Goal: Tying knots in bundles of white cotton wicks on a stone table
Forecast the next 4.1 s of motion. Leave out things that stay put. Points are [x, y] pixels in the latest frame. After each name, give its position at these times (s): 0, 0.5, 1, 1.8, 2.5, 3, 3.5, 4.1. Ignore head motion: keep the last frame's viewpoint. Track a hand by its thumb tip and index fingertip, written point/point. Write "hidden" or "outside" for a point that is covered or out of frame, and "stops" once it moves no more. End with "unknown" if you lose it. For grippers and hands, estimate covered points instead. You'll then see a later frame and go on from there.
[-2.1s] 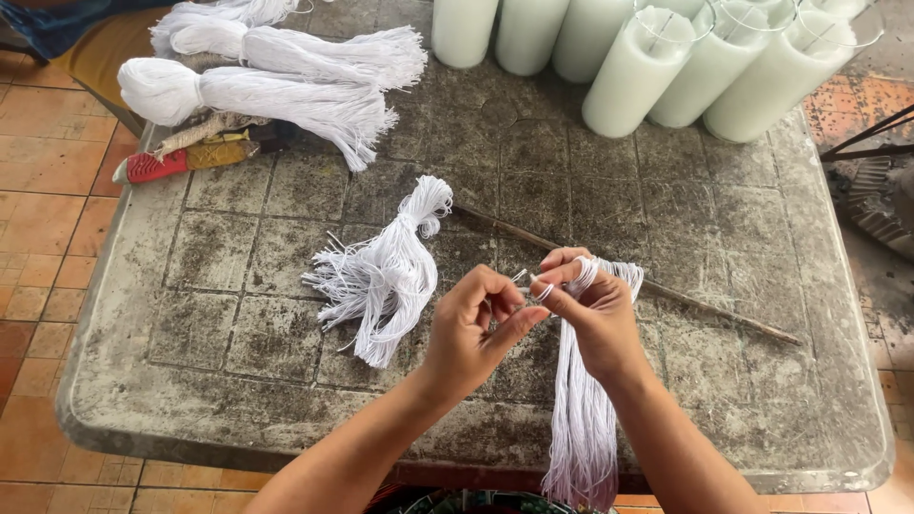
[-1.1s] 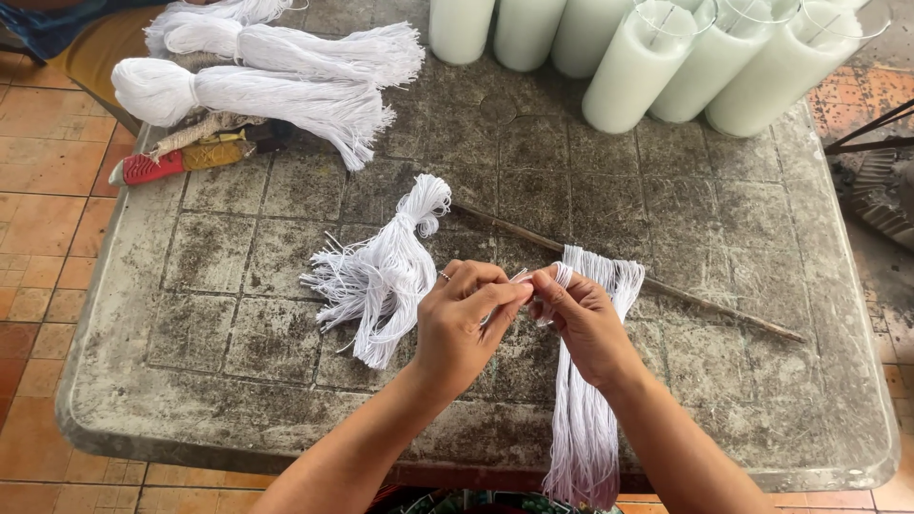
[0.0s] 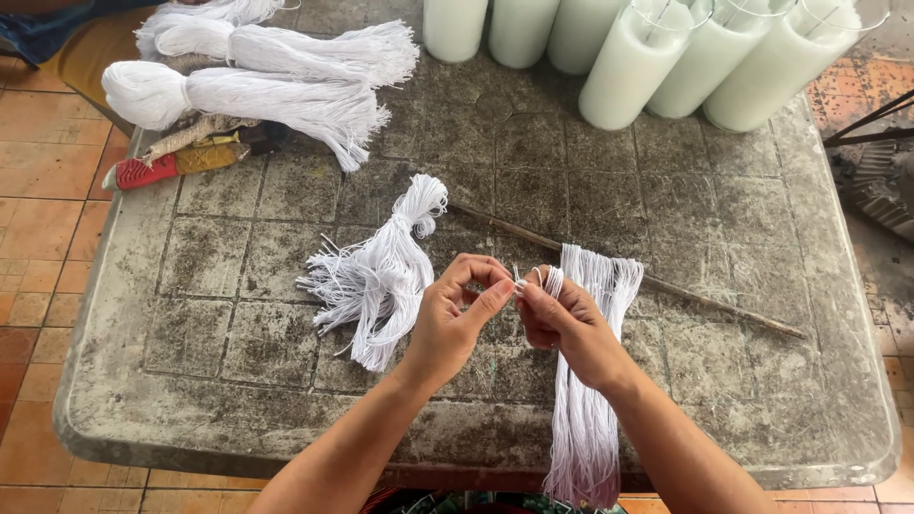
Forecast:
small bunch of looped white wicks: [553, 281] [565, 288] [568, 282] [585, 295] [578, 296] [565, 295] [558, 314] [575, 329]
single white wick strand: [520, 287] [524, 299] [519, 293] [528, 298] [535, 306] [540, 301] hidden hidden
left hand: [510, 283]/[510, 289] [511, 287]/[506, 296] [481, 272]/[484, 285] [524, 322]/[521, 327] [536, 310]/[530, 315] [539, 310]/[536, 308] [564, 342]/[556, 275] [430, 255]/[418, 216]
right hand: [533, 287]/[524, 301] [520, 297]/[520, 299] [529, 290]/[527, 297] [526, 285]/[537, 285] [607, 264]/[572, 257] [595, 276]/[538, 240] [596, 282]/[548, 273] [645, 254]/[622, 263]

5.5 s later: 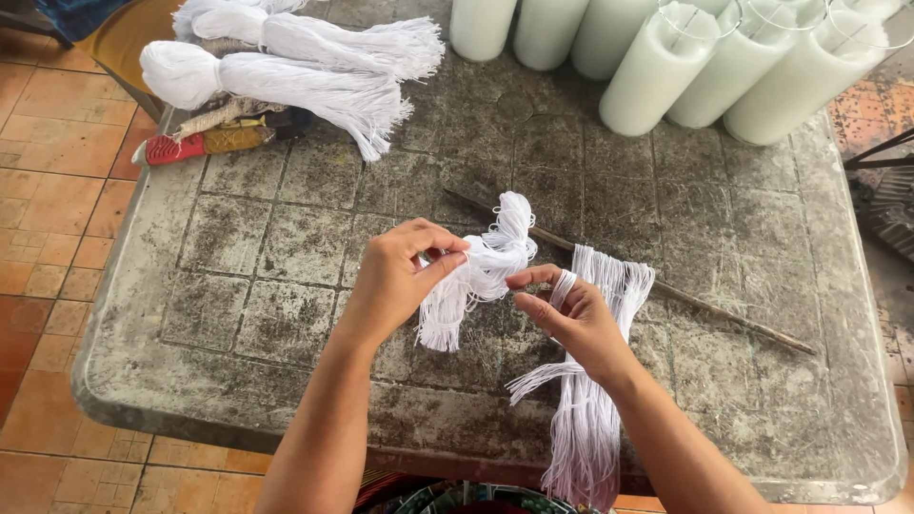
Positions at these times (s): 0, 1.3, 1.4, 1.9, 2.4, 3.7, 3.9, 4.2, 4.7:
loose knotted bundle of white wicks: [474, 266] [420, 254] stops
small bunch of looped white wicks: [564, 290] [606, 324] [599, 323] [630, 313] [637, 257] [566, 287] [572, 281] [617, 268] [649, 259]
single white wick strand: hidden [582, 302] [571, 308] [574, 332] [545, 266] [545, 282] [541, 285] [557, 291] [560, 290]
left hand: [461, 262]/[464, 257] [575, 369]/[573, 243] [580, 360]/[580, 250] [585, 349]/[592, 348] [504, 288]/[508, 314] [545, 294]/[536, 287] [545, 298]/[538, 298] [533, 305]/[531, 304] [522, 307]/[523, 306]
right hand: [519, 299]/[513, 281] [537, 332]/[536, 329] [536, 341]/[535, 341] [592, 327]/[566, 339] [592, 269]/[606, 249] [546, 272]/[524, 262] [552, 272]/[527, 261] [605, 251]/[584, 243] [643, 238]/[618, 220]

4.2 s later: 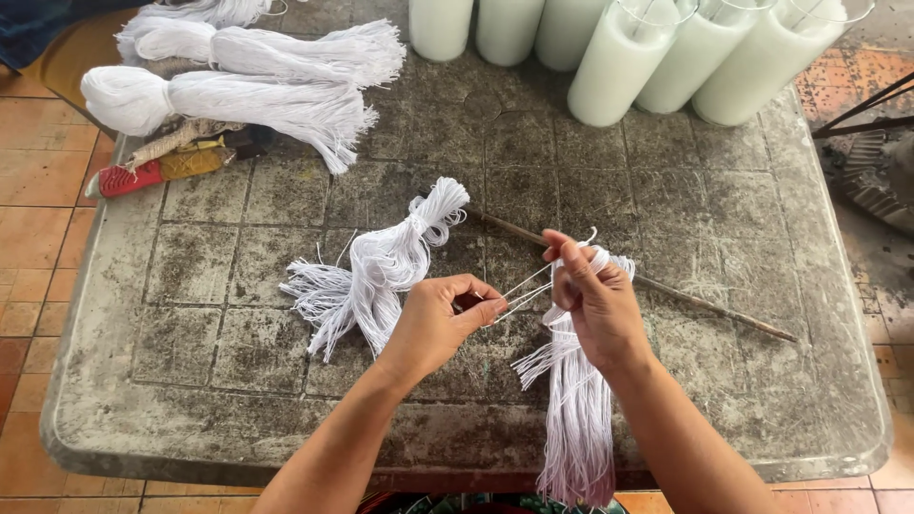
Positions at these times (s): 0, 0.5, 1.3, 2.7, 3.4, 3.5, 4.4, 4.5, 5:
small bunch of looped white wicks: [586, 263] [616, 252] [520, 300] [569, 280] [675, 266] [670, 260] [576, 286] [574, 283] [586, 272]
single white wick strand: [527, 291] [530, 290] [503, 295] [479, 280] [457, 275] [474, 279] [494, 302] [488, 306] [494, 287]
left hand: [503, 309]/[501, 307] [493, 312]/[494, 310] [504, 313]/[480, 247] [417, 245]/[416, 240] [379, 232]/[380, 233] [461, 260]/[462, 260] [517, 306]/[515, 297] [512, 298]/[515, 294] [505, 316]/[502, 329]
right hand: [572, 246]/[551, 239] [607, 231]/[583, 214] [491, 303]/[489, 334] [536, 317]/[542, 302] [790, 226]/[753, 261] [641, 225]/[647, 265] [529, 313]/[529, 308] [532, 305]/[531, 304] [533, 283]/[534, 279]

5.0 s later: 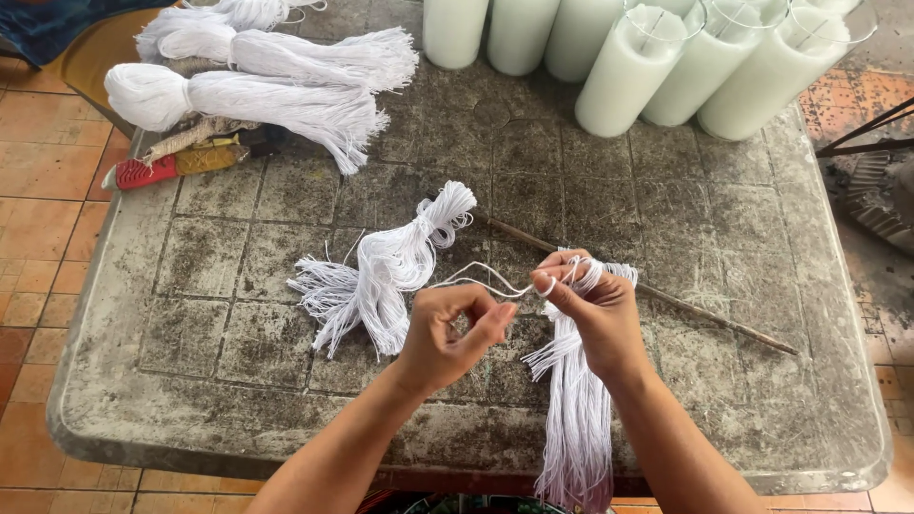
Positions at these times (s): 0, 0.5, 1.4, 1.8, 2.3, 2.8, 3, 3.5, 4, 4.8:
small bunch of looped white wicks: [587, 274] [570, 283] [555, 284] [581, 284] [566, 297] [554, 298] [546, 303] [572, 307] [582, 294] [628, 332]
single white wick strand: [497, 286] [519, 291] [513, 291] [513, 291] [505, 306] [511, 306] [516, 313] [528, 319] [547, 298] hidden
left hand: [507, 314]/[504, 327] [505, 289]/[507, 294] [499, 285]/[500, 288] [486, 275]/[492, 292] [510, 307]/[510, 309] [498, 292]/[500, 306] [514, 294]/[510, 295] [528, 317]/[514, 322] [530, 306]/[520, 279] [420, 249]/[401, 208]
right hand: [535, 283]/[537, 280] [523, 297]/[529, 292] [531, 288]/[522, 302] [544, 280]/[530, 284] [509, 323]/[508, 313] [529, 318]/[525, 321] [539, 318]/[541, 335] [595, 271]/[562, 270] [619, 265]/[578, 223] [717, 282]/[723, 307]

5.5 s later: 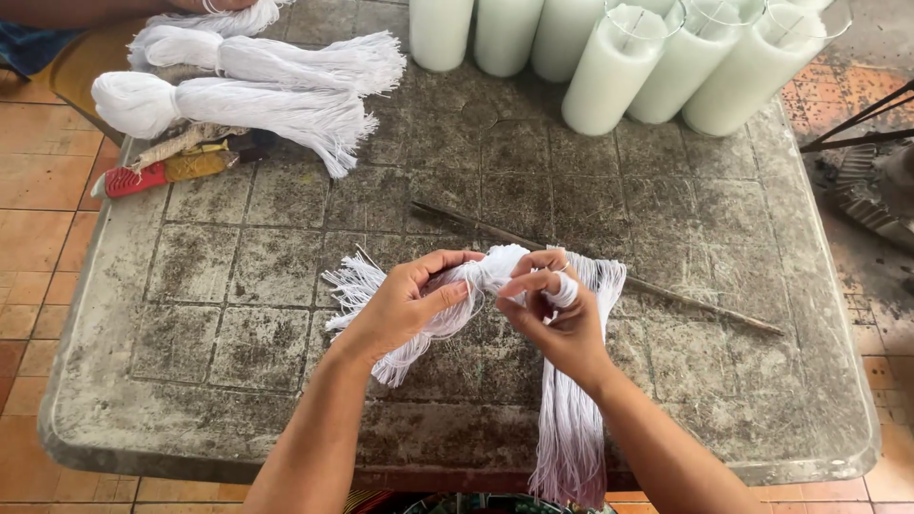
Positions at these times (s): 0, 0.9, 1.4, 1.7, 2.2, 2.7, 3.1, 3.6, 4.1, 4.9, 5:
loose knotted bundle of white wicks: [436, 303] [411, 272] [472, 311] [460, 320] [458, 316] [429, 300] [256, 217] [351, 263] stops
small bunch of looped white wicks: [564, 290] [539, 367] [575, 275] [604, 267] [566, 289] [593, 307] [643, 364] [612, 308] [557, 276] [535, 281] [544, 282]
single white wick strand: hidden hidden hidden hidden hidden [517, 309] [648, 414] [532, 318] [509, 281] [486, 262] [499, 274]
left hand: [468, 294]/[477, 266] [411, 238]/[408, 212] [468, 276]/[494, 280] [487, 296]/[494, 299] [482, 291]/[487, 294] [428, 270]/[434, 259] [270, 207]/[238, 180] [533, 329]/[553, 318] [467, 293]/[467, 318] [505, 280]/[508, 285] [512, 294]/[511, 295]
right hand: [496, 302]/[501, 293] [530, 446]/[520, 435] [503, 311]/[529, 255] [562, 264]/[565, 243] [511, 309]/[515, 302] [582, 342]/[582, 349] [657, 364]/[621, 376] [533, 308]/[541, 306] [512, 302]/[542, 310] [511, 281]/[491, 277] [499, 283]/[492, 275]

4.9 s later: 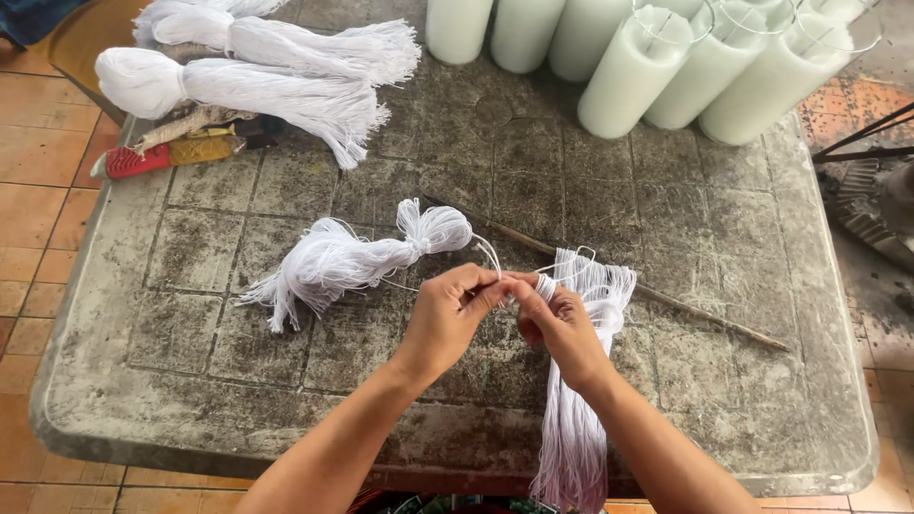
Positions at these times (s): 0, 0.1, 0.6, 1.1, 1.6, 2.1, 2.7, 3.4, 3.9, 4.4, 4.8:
small bunch of looped white wicks: [544, 287] [554, 289] [558, 287] [577, 278] [553, 291] [553, 289] [658, 273] [602, 275] [568, 291] [600, 280] [590, 290]
single white wick strand: [496, 266] [508, 278] [514, 271] [513, 301] [524, 280] [519, 284] [547, 236] [509, 267] [510, 272] [515, 277] [517, 283]
left hand: [515, 286]/[518, 291] [521, 300]/[520, 301] [523, 306]/[524, 305] [493, 287]/[499, 286] [513, 296]/[519, 316] [514, 302]/[511, 325] [392, 227]/[395, 219] [446, 253]/[440, 254] [525, 304]/[516, 300] [528, 311]/[541, 308] [511, 311]/[515, 314]
right hand: [520, 286]/[499, 280] [507, 287]/[500, 279] [518, 280]/[513, 289] [553, 262]/[530, 255] [525, 286]/[504, 278] [522, 282]/[504, 282] [695, 231]/[685, 223] [542, 304]/[550, 252] [508, 311]/[514, 295] [539, 291]/[543, 259] [527, 301]/[528, 286]

